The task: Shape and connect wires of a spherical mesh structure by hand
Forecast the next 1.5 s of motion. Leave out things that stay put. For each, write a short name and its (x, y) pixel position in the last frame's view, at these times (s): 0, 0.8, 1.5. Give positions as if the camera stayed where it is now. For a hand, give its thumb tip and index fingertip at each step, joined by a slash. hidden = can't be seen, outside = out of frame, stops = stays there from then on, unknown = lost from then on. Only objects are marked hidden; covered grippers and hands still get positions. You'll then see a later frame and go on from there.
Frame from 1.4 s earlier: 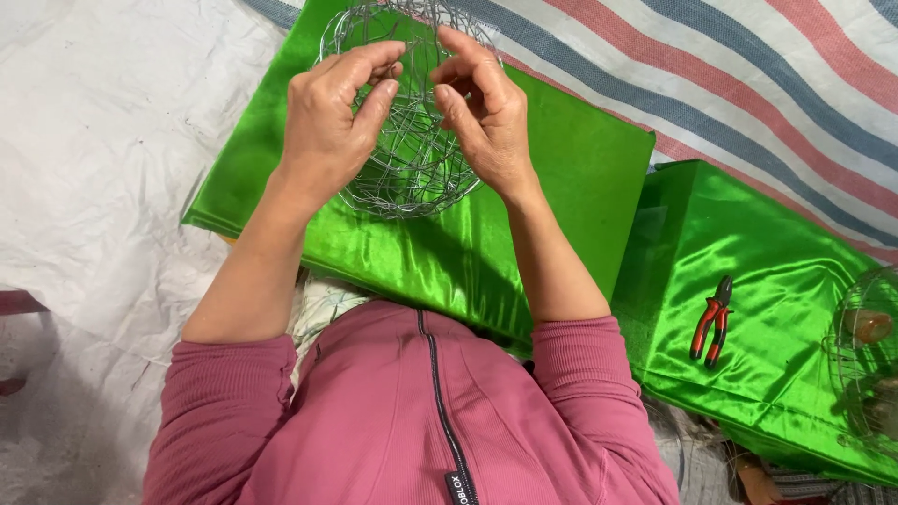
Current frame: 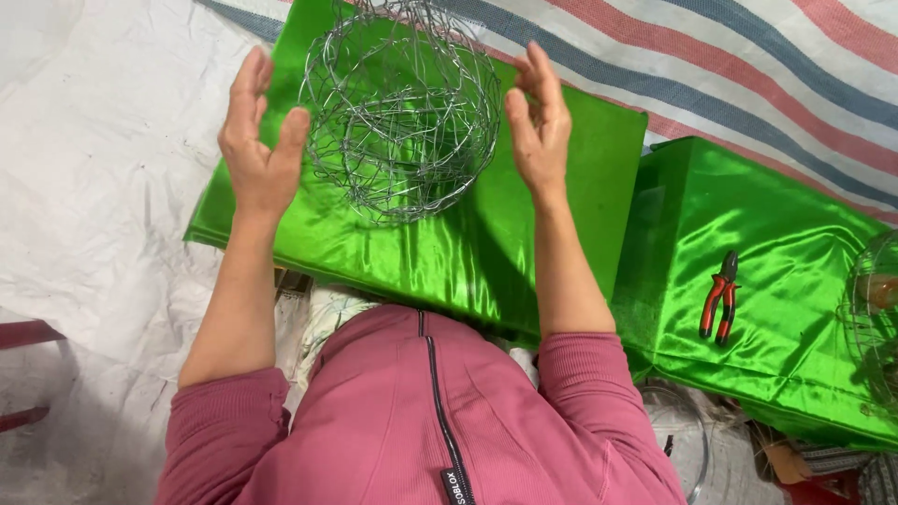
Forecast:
spherical wire mesh structure: (401, 109) (469, 145) (470, 114)
left hand: (300, 109)/(256, 51) (411, 180)/(360, 119) (415, 170)/(371, 93)
right hand: (513, 91)/(536, 46) (566, 171)/(580, 137) (580, 138)/(587, 117)

